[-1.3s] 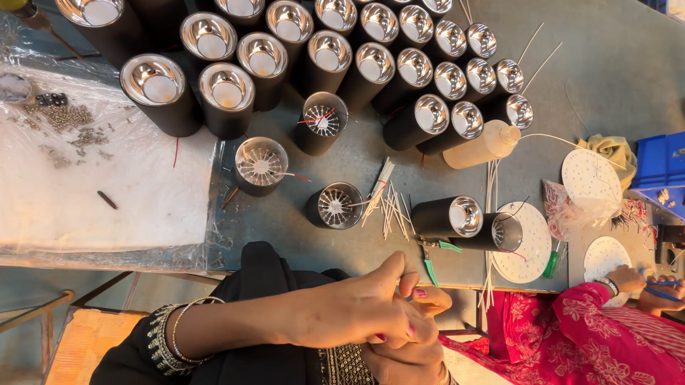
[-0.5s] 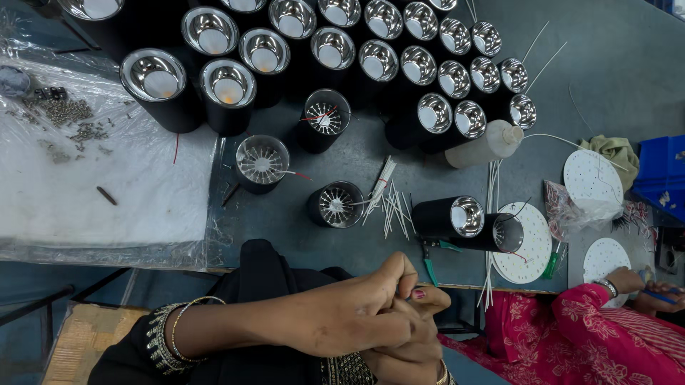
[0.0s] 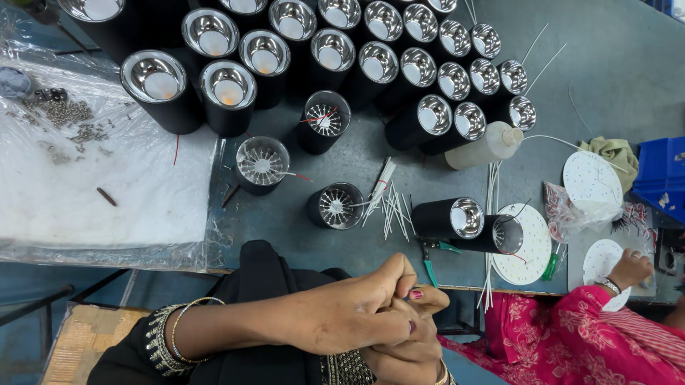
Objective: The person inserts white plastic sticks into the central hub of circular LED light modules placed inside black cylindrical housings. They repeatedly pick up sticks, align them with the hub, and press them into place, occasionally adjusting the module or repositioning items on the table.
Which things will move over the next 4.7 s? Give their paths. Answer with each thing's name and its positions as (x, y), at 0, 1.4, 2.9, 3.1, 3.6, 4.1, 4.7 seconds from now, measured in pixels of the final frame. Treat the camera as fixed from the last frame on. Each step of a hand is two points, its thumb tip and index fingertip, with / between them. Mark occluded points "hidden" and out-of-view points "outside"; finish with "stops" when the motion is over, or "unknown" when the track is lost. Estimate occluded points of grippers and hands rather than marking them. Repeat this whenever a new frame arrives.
black cylindrical housing with finned hub: (261, 166) (261, 166) (261, 166) (261, 166) (261, 166) (261, 166) (233, 157)
black cylindrical housing with finned hub: (336, 206) (336, 206) (336, 206) (336, 206) (336, 206) (336, 206) (291, 168)
left hand: (408, 321)/(394, 302) (395, 310)/(398, 296) (394, 318)/(389, 301) (391, 321)/(387, 299) (378, 287)/(369, 270) (277, 215)/(230, 173) (260, 180)/(214, 148)
right hand: (368, 378)/(368, 349) (363, 380)/(356, 345) (360, 381)/(371, 344) (358, 384)/(366, 343) (340, 362)/(350, 328) (358, 227)/(366, 212) (311, 184)/(308, 167)

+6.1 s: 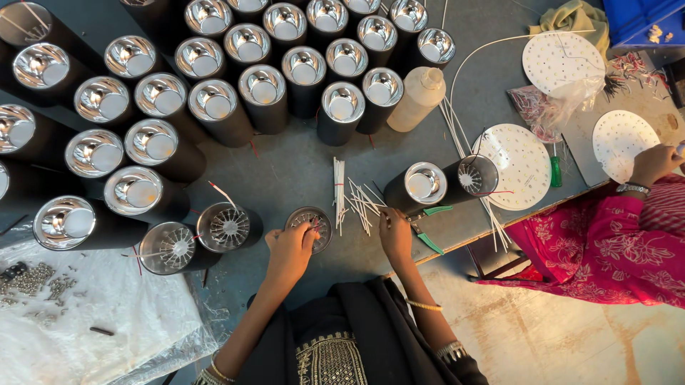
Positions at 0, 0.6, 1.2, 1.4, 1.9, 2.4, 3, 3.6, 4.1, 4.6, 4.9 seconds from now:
thin white plastic stick: hidden hidden (356, 227) (358, 230) (353, 221) (374, 187) (353, 183) (354, 187) (341, 200) (339, 208) (314, 209)
left hand: (314, 231)/(315, 235) (317, 214)/(326, 217) (320, 212)/(325, 206) (318, 211)/(324, 206) (319, 212)/(325, 206) (320, 212)/(330, 209) (320, 215)/(331, 209) (322, 216)/(332, 209) (323, 216)/(326, 208) (318, 221)/(317, 218) (310, 216)/(312, 212)
right hand: (382, 213)/(381, 210) (370, 211)/(374, 209) (352, 227)/(352, 226) (356, 229)/(353, 228) (360, 224)/(351, 222) (351, 212)/(345, 207) (337, 209)/(334, 205) (335, 209)/(333, 205) (329, 215)/(327, 209) (325, 222)/(327, 214) (321, 224)/(320, 217)

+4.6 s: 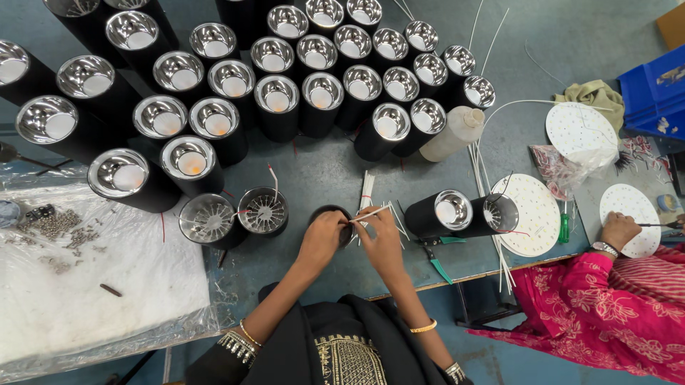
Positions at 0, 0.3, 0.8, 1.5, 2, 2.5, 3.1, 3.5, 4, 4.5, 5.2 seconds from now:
thin white plastic stick: (369, 214) (342, 211) (340, 209) (331, 204) (337, 205) (336, 199) (346, 206) (359, 211) (358, 207) (354, 205) (347, 206)
left hand: (343, 224)/(342, 221) (336, 217)/(339, 214) (335, 218)/(334, 212) (332, 212)/(335, 209) (331, 214)/(335, 203) (332, 213)/(334, 202) (340, 211)/(343, 205) (345, 217)/(344, 206) (341, 215)/(344, 203) (332, 221)/(333, 215) (333, 215)/(333, 212)
right hand: (354, 224)/(357, 218) (346, 227)/(346, 220) (340, 212)/(341, 206) (337, 211)/(338, 209) (339, 207)/(339, 203) (337, 209)/(342, 209) (350, 214)/(344, 199) (347, 207)/(355, 207) (352, 205)/(351, 200) (347, 204)/(348, 201) (338, 205)/(349, 211)

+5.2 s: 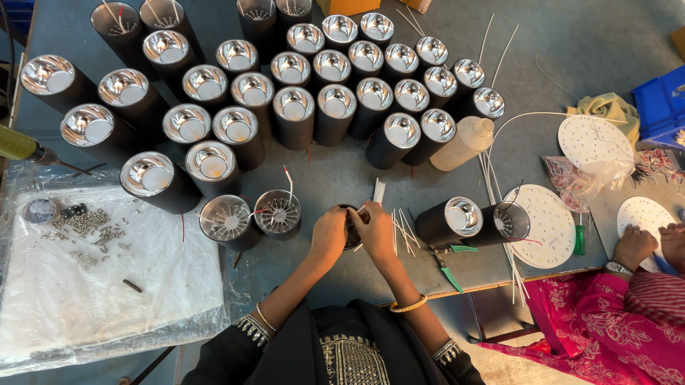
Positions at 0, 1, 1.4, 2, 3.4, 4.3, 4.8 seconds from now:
thin white plastic stick: hidden hidden hidden (387, 235) (388, 221) (375, 223) (361, 220)
left hand: (344, 220)/(345, 217) (339, 217)/(338, 213) (332, 239)/(335, 232) (329, 239)/(333, 230) (346, 237)/(352, 228) (347, 240)/(350, 228) (348, 239)/(349, 233)
right hand: (350, 209)/(360, 216) (401, 214)/(397, 213) (387, 233)/(391, 234) (382, 226)/(379, 232) (375, 228)/(374, 220) (364, 230)/(363, 221) (355, 230)/(355, 224)

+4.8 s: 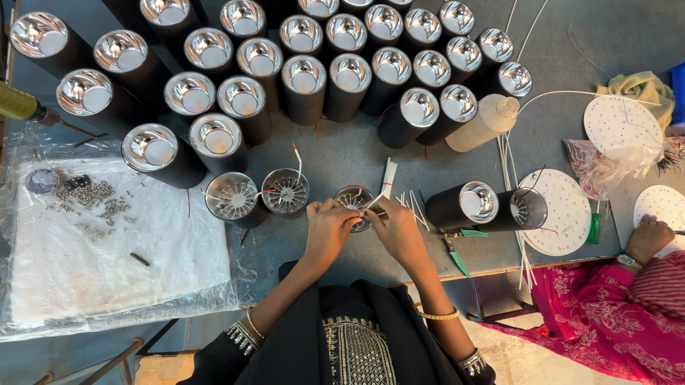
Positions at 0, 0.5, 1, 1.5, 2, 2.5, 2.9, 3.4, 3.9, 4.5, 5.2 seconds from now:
thin white plastic stick: (374, 202) (369, 206) (375, 206) (375, 200) (375, 208) (369, 214) (372, 211) (369, 210) (360, 201) (371, 209) (370, 219)
left hand: (359, 221)/(360, 215) (356, 220)/(355, 224) (346, 226)/(349, 226) (348, 220)/(350, 224) (350, 220)/(351, 221) (347, 216)/(348, 218) (349, 214)/(348, 216) (348, 213)/(347, 216) (348, 216)/(352, 210) (352, 215)/(358, 207) (353, 226)/(354, 219)
right hand: (367, 213)/(367, 206) (363, 217)/(361, 209) (365, 218)/(365, 213) (363, 214)/(363, 214) (360, 218)/(362, 218) (355, 217)/(357, 216) (358, 217)/(362, 215) (358, 219)/(358, 218) (354, 219)/(358, 218) (362, 216)/(355, 204) (362, 224)/(358, 217)

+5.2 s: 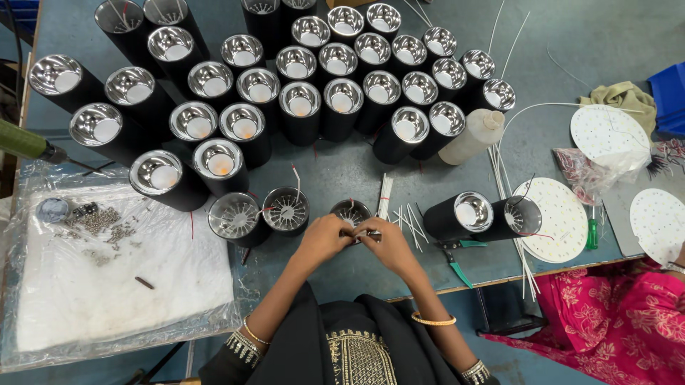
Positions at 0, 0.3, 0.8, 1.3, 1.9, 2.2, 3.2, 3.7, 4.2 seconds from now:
thin white plastic stick: (367, 233) (364, 232) (347, 218) (344, 222) hidden hidden hidden (354, 222) (369, 226)
left hand: (351, 241)/(353, 234) (343, 228)/(351, 224) (312, 238)/(322, 232) (311, 244)/(320, 238) (353, 228)/(353, 219) (349, 225)/(352, 219) (347, 226)/(350, 218) (347, 226)/(350, 216) (360, 230)/(355, 226)
right hand: (359, 238)/(356, 232) (358, 239)/(355, 233) (343, 230)/(355, 226) (342, 234)/(342, 229) (348, 232)/(348, 225) (351, 230)/(352, 225) (351, 234)/(353, 227) (350, 228)/(348, 220) (358, 227)/(363, 224)

